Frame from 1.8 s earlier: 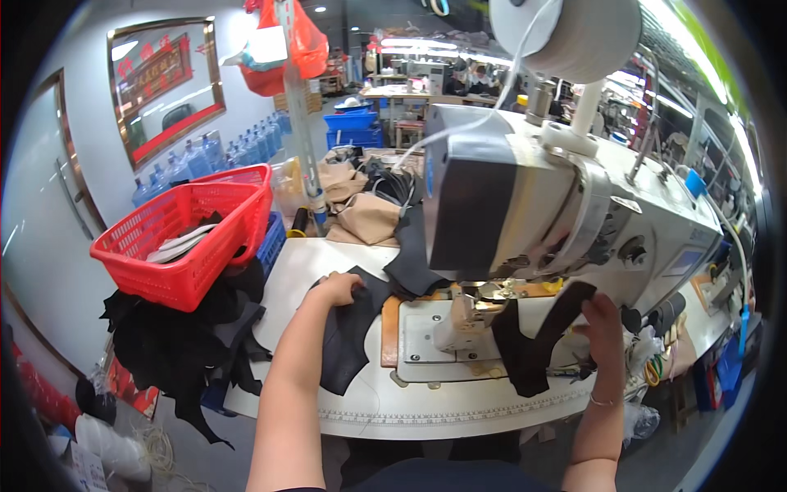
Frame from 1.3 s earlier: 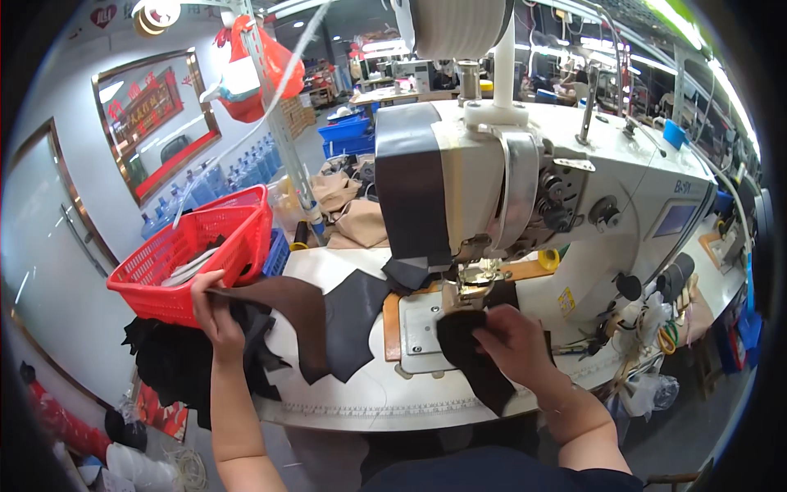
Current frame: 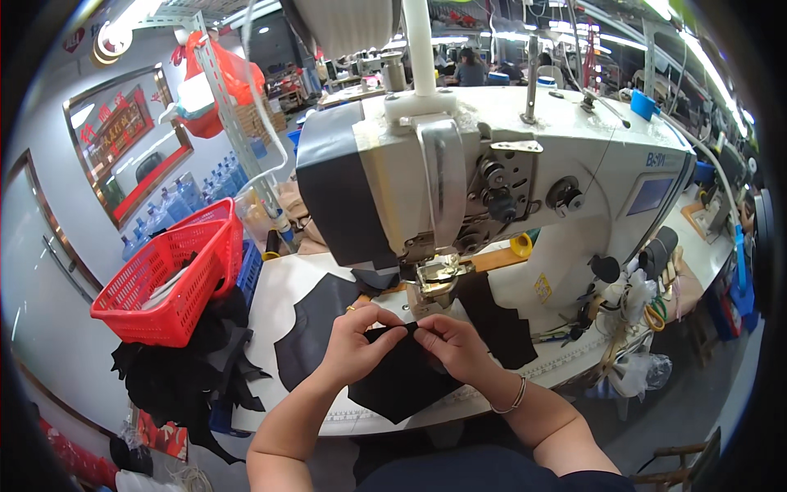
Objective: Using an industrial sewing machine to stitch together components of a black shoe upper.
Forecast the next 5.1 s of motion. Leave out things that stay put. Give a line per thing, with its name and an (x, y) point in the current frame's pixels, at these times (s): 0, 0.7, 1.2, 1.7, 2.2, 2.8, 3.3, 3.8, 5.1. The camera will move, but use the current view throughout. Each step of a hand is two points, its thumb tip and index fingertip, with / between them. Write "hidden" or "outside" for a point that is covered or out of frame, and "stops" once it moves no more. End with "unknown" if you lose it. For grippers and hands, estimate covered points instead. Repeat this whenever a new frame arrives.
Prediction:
black curved leather panel: (401, 375) (407, 344) (404, 350) (422, 358) (430, 360) (429, 369) (426, 352) (416, 334) (387, 297)
curved leather panel with dark brown backing: (406, 375) (412, 344) (408, 349) (425, 358) (433, 361) (432, 369) (430, 352) (420, 334) (391, 298)
left hand: (399, 335)/(396, 324) (409, 288)/(412, 274) (407, 292)/(408, 284) (423, 389)/(420, 374) (425, 388)/(421, 370) (425, 392)/(419, 369) (415, 357)/(405, 332) (391, 318)/(396, 302) (415, 314)/(410, 301)
right hand: (417, 335)/(413, 335) (428, 309)/(425, 319) (435, 339)/(437, 340) (458, 379)/(459, 370) (479, 381)/(483, 377) (489, 387)/(492, 384) (477, 356)/(481, 355) (455, 335)/(457, 339) (427, 310)/(426, 315)

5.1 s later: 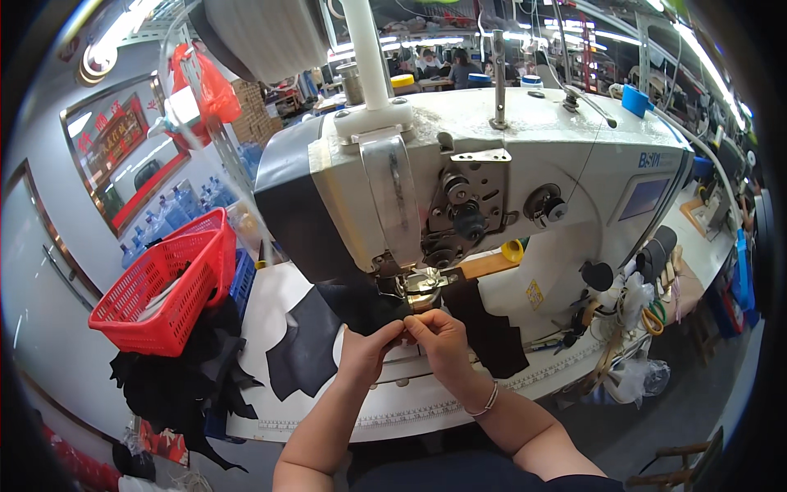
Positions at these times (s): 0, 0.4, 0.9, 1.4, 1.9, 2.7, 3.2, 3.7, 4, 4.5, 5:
black curved leather panel: (363, 310) (362, 303) (366, 299) (367, 302) (361, 292) (359, 287) (359, 287) (359, 287) (359, 287) (359, 287) hidden
curved leather panel with dark brown backing: (366, 311) (366, 306) (368, 302) (369, 303) (361, 293) (358, 291) (358, 291) (358, 291) (358, 291) hidden hidden
black curved leather panel: (305, 344) (305, 344) (305, 344) (305, 344) (305, 344) (272, 307) (373, 389) (364, 378) (366, 379) (377, 369) (384, 357)
curved leather panel with dark brown backing: (487, 332) (487, 332) (487, 332) (487, 332) (474, 326) (486, 316) (356, 399) (354, 384) (357, 386) (374, 372) (386, 357)
left hand: (399, 323)/(394, 310) (397, 318)/(393, 305) (386, 296)/(387, 292) (352, 260)/(360, 251) (357, 257)/(360, 252) (258, 298)/(260, 287) (349, 340)/(341, 335) (359, 342)/(347, 337) (364, 341)/(354, 335) (386, 321)/(384, 318) (389, 295)/(393, 282)
right hand: (411, 320)/(410, 324) (413, 315)/(411, 320) (440, 330)/(439, 335) (479, 293)/(478, 296) (454, 297)/(469, 278) (523, 285)/(524, 283) (376, 337)/(377, 327) (378, 345)/(382, 335) (380, 349)/(384, 343) (403, 346)/(405, 344) (409, 316)/(407, 325)

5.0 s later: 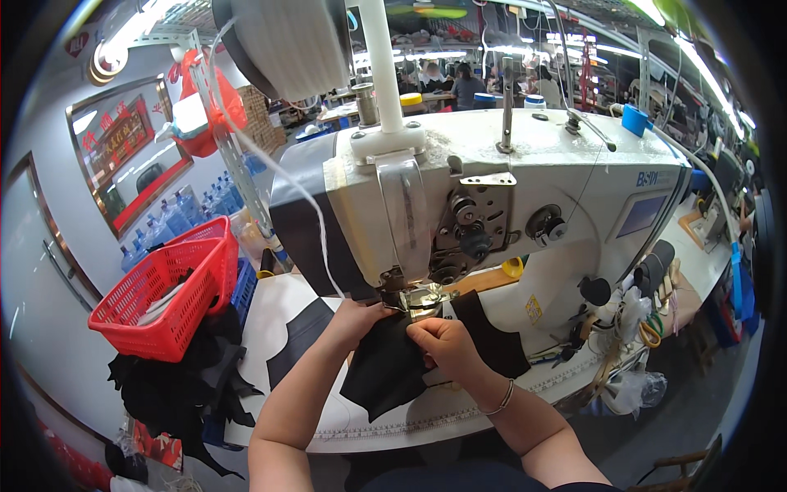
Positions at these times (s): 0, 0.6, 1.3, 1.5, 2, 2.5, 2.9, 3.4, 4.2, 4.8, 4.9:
black curved leather panel: (385, 369) (387, 368) (400, 373) (400, 380) (398, 383) (405, 388) (414, 392) (411, 376) (380, 351) (370, 336) (369, 333)
curved leather panel with dark brown backing: (390, 369) (391, 367) (404, 374) (404, 380) (403, 384) (410, 389) (417, 392) (415, 376) (383, 351) (374, 339) (373, 335)
left hand: (391, 309)/(395, 295) (392, 304)/(395, 291) (408, 408)/(407, 392) (411, 406)/(406, 387) (410, 409)/(402, 389) (410, 411)/(406, 394) (413, 413)/(409, 397) (393, 381)/(393, 360) (332, 380)/(382, 338) (389, 353)/(390, 336) (388, 347)/(390, 331)
right hand: (411, 329)/(409, 338) (412, 337)/(412, 339) (433, 395)/(433, 377) (459, 407)/(459, 388) (462, 401)/(462, 393) (469, 403)/(471, 402) (475, 405)/(478, 402) (459, 381)/(462, 378) (425, 356)/(428, 354) (421, 344)/(421, 346) (416, 337)/(416, 340)

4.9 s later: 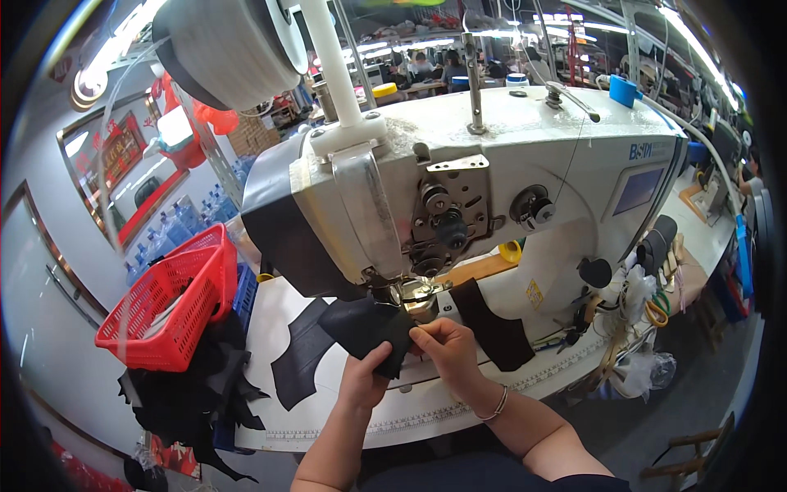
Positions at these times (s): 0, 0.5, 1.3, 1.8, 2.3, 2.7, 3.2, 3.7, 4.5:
black curved leather panel: (366, 330) (353, 320) (356, 307) (367, 307) (373, 307) (354, 313) (354, 327) (348, 329) (333, 310)
curved leather panel with dark brown backing: (370, 332) (356, 323) (357, 309) (369, 310) (376, 309) (357, 315) (357, 329) (350, 331) (335, 311)
left hand: (385, 343)/(387, 326) (396, 335)/(391, 320) (382, 300)/(382, 295) (380, 302)/(381, 299) (382, 309)/(381, 303) (397, 339)/(388, 322) (416, 343)/(402, 335) (413, 342)/(403, 338) (396, 319)/(389, 316)
right hand: (413, 331)/(414, 334) (413, 331)/(411, 332) (428, 345)/(430, 347) (429, 358)/(430, 358) (429, 371)/(429, 374) (434, 397)/(431, 396) (435, 403)/(433, 398) stops

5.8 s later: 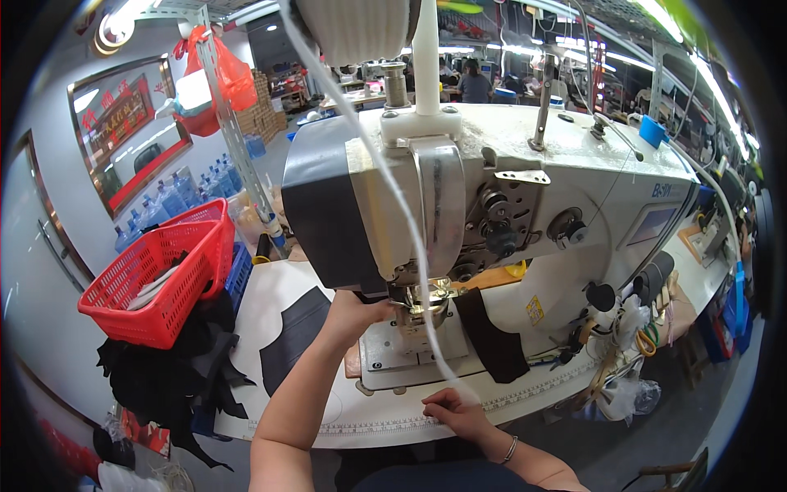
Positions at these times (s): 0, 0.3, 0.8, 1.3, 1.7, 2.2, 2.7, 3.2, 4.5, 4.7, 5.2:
black curved leather panel: (293, 337) (293, 337) (293, 337) (295, 344) (230, 341) (339, 461) (391, 410) (430, 427) (358, 433) (365, 431) (404, 379)
curved leather panel with dark brown backing: (492, 338) (492, 338) (492, 338) (474, 325) (467, 340) (372, 416) (392, 389) (412, 400) (373, 414) (379, 411) (394, 371)
left hand: (389, 306)/(389, 289) (373, 228)/(377, 219) (363, 290)/(360, 286) (321, 313)/(334, 309) (252, 293)/(255, 275) (345, 348)/(339, 338) (374, 357)/(368, 349) (387, 368)/(382, 357) (365, 371)/(357, 359) (368, 362)/(368, 358) (392, 302)/(398, 292)
right hand: (427, 409)/(424, 404) (427, 408)/(424, 403) (465, 354)/(465, 353) (473, 306)/(480, 296) (475, 329)/(470, 312) (371, 364)/(372, 354) (477, 390)/(474, 386) (407, 374)/(409, 362) (381, 369)/(376, 363) (387, 363)/(383, 360) (414, 334)/(409, 342)

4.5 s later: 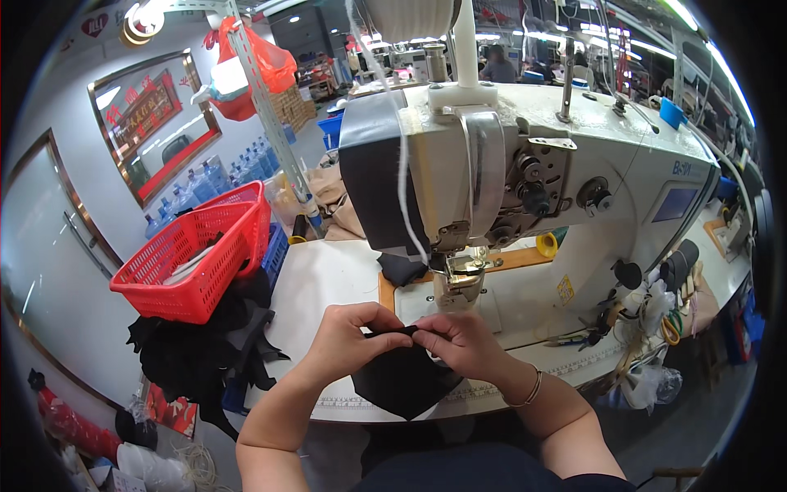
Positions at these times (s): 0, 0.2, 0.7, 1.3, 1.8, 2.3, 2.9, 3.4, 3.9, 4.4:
black curved leather panel: (406, 379) (411, 377) (425, 342) (428, 341) (435, 339) (433, 350) (435, 351) (450, 366) (444, 342) (427, 325)
curved leather panel with dark brown backing: (411, 379) (416, 377) (429, 342) (432, 341) (439, 339) (438, 350) (441, 352) (454, 366) (448, 342) (431, 325)
left hand: (403, 339)/(396, 328) (407, 331)/(406, 327) (429, 276)/(435, 268) (431, 274)/(434, 258) (425, 301)/(406, 274) (437, 378)/(432, 354) (437, 378)/(433, 359) (443, 377)/(442, 361) (425, 340)/(424, 322) (410, 302)/(414, 297)
right hand: (419, 338)/(414, 332) (425, 332)/(420, 330) (451, 306)/(446, 315) (450, 307)/(448, 317) (465, 350)/(469, 344) (493, 379)/(493, 363) (497, 376)/(497, 372) (511, 378)/(510, 371) (494, 348)/(494, 347) (474, 327)/(473, 327)

